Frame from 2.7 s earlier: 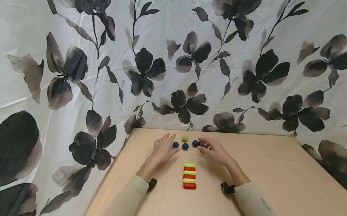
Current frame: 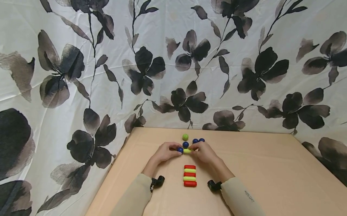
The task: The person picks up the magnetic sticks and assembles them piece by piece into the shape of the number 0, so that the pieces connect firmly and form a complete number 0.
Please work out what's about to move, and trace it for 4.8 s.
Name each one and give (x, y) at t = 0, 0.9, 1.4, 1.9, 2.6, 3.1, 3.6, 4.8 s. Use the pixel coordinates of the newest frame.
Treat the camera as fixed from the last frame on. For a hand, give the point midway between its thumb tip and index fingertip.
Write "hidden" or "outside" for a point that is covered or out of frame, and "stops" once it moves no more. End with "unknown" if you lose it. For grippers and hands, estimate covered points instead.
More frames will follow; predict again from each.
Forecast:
blue magnetic ball: (203, 145) (203, 145) (203, 146) (204, 149) (198, 151) stops
left hand: (181, 151) (181, 151) (181, 151) (181, 151) (181, 150) (182, 149) (180, 148) (189, 164)
right hand: (188, 152) (200, 144) (200, 147) (201, 151) (196, 151) stops

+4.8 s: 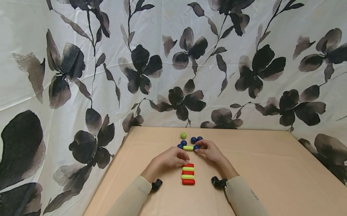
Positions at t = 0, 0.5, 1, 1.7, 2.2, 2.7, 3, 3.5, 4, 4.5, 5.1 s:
red magnetic stick: (189, 166) (189, 165) (187, 162) (186, 157) (179, 154) stops
left hand: (187, 163) (188, 165) (188, 165) (187, 160) (180, 155) (181, 156) (182, 156) (182, 156) (181, 153) (179, 146) (179, 146)

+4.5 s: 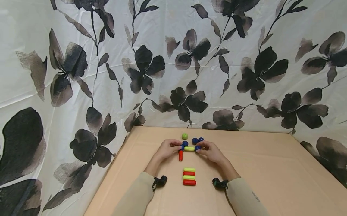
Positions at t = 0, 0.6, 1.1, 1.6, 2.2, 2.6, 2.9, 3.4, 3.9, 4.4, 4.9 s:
yellow-green magnetic stick: (189, 169) (189, 169) (189, 169) (189, 169) (189, 169) (190, 168) (192, 167) (195, 163) (196, 161) (198, 159) (199, 157)
right hand: (195, 149) (196, 144) (192, 151) (189, 161) (187, 168) (188, 168) (187, 167) (192, 164) (195, 165) (196, 158) (196, 158)

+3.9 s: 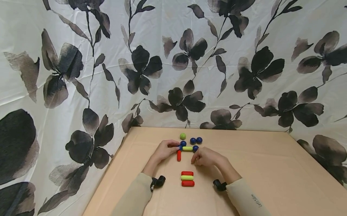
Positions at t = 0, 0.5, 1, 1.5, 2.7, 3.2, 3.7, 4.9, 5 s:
left hand: (179, 147) (179, 147) (179, 147) (179, 147) (179, 147) (179, 147) (178, 144) (184, 142) (185, 141)
right hand: (193, 165) (194, 158) (194, 158) (193, 158) (196, 156) (194, 150) stops

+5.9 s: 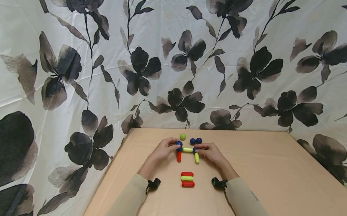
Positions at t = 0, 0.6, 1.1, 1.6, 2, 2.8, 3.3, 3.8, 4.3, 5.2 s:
blue magnetic ball: (179, 144) (180, 153) (180, 161) stops
left hand: (179, 144) (179, 154) (180, 161) (181, 165) (181, 166) (182, 166) (181, 166) (181, 151) (179, 147) (179, 147)
right hand: (195, 150) (194, 150) (194, 150) (194, 149) (194, 149) (194, 149) (194, 149) (194, 149) (194, 149) (193, 136)

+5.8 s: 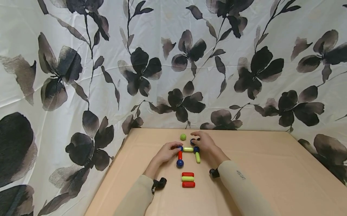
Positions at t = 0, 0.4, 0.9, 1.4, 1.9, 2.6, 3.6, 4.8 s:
blue magnetic ball: (193, 142) (193, 141) (193, 141) (194, 140) (196, 147) (197, 157) (197, 164) (198, 164)
right hand: (191, 138) (190, 141) (190, 141) (190, 140) (194, 146) (195, 158) (195, 167) (195, 166)

